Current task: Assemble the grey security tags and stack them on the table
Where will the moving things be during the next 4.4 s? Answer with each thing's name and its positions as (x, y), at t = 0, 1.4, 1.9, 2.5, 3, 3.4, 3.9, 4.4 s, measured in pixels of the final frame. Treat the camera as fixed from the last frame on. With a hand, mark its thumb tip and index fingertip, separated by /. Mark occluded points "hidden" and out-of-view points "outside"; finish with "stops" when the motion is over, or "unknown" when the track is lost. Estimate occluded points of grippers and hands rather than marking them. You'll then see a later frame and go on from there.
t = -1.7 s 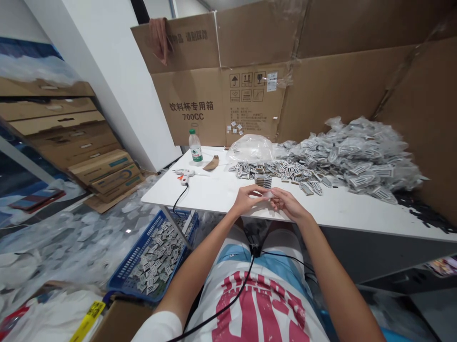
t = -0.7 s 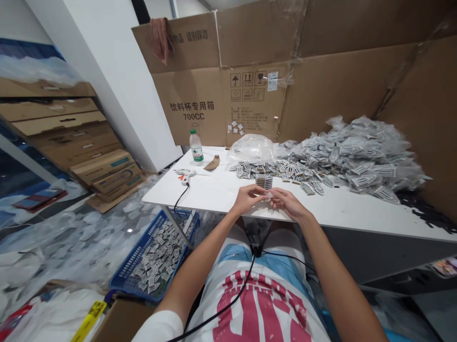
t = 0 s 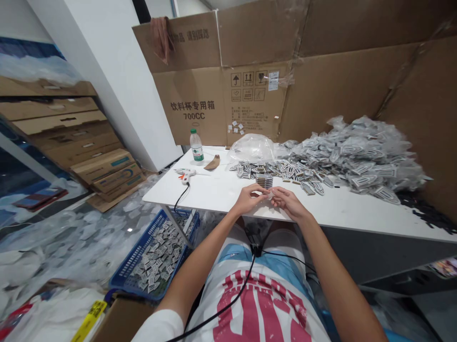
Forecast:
left hand: (269, 196)/(270, 194) (270, 196)/(269, 195) (271, 200)/(272, 194) (271, 200)/(271, 195) (270, 201)/(272, 197) (270, 201)/(272, 201) (246, 177)/(252, 179) (261, 206)/(254, 190)

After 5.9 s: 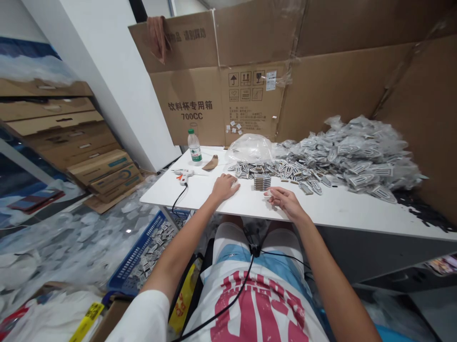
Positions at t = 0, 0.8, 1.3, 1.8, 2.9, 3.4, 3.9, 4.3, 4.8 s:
stack of grey security tags: (262, 182) (262, 182) (262, 182) (262, 182) (231, 179) stops
grey security tag: hidden hidden hidden hidden (276, 200) (277, 194) (271, 185) (265, 184) (265, 185)
left hand: (239, 184)/(237, 182) (265, 204)/(266, 189) (272, 202)/(271, 196) (243, 174)/(247, 177) (229, 187)/(225, 182) (215, 179)/(214, 174) (267, 182)/(268, 185) (262, 177)/(262, 181) (265, 181)/(265, 183)
right hand: (271, 191)/(268, 191) (266, 196)/(263, 194) (267, 193)/(263, 189) (275, 186)/(271, 188) (275, 186)/(273, 188) (281, 193)/(282, 190) (274, 184)/(277, 182) (271, 181)/(275, 176) (269, 183)/(273, 178)

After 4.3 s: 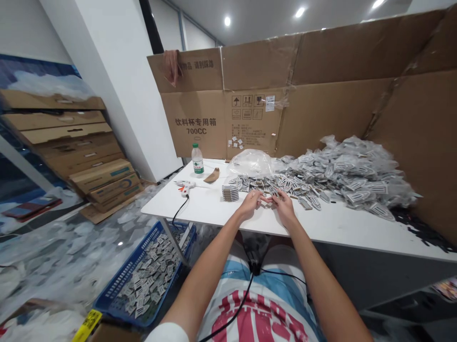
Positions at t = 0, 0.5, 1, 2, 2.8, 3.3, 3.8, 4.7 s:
grey security tag: (305, 203) (305, 203) (305, 203) (305, 203) (305, 203) (307, 200) (295, 199) (271, 197)
right hand: (273, 196)/(276, 190) (270, 197)/(274, 193) (268, 197)/(274, 194) (269, 198)/(271, 193) (271, 201)/(270, 198) (293, 200)/(294, 197) (304, 201)/(300, 198) (273, 196)/(274, 196)

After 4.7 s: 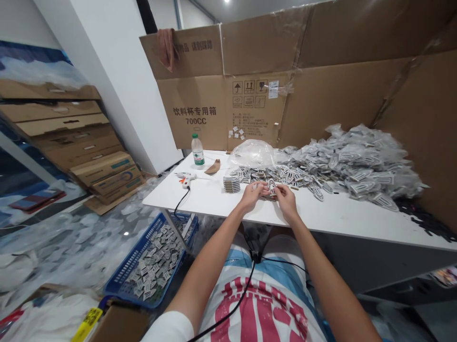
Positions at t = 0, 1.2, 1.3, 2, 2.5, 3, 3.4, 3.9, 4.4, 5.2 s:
grey security tag: (272, 188) (270, 191) (270, 191) (267, 187) (267, 186) (267, 187) (265, 191) (264, 191) (263, 195) (267, 196)
left hand: (266, 184)/(267, 185) (271, 187)/(266, 192) (271, 188)/(267, 192) (271, 188)/(262, 188) (271, 187)/(265, 190) (271, 188)/(265, 191) (269, 184)/(260, 190) (258, 177)/(259, 187) (258, 177)/(257, 188) (264, 180)/(258, 188)

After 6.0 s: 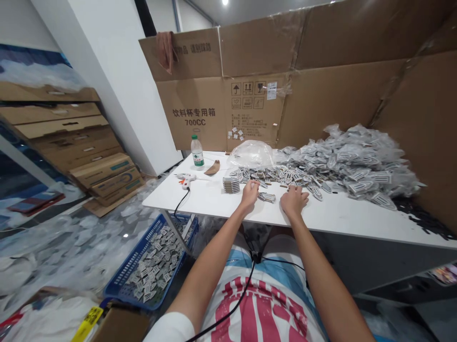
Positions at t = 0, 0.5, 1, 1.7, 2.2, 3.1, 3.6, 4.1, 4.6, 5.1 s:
grey security tag: hidden (291, 189) (289, 189) (287, 188) (286, 189) (273, 191) (268, 190) stops
left hand: (259, 185)/(258, 184) (258, 185)/(258, 183) (259, 183)/(259, 182) (260, 181)/(259, 185) (260, 184)/(259, 187) (268, 185)/(267, 186) (271, 188)/(263, 193) stops

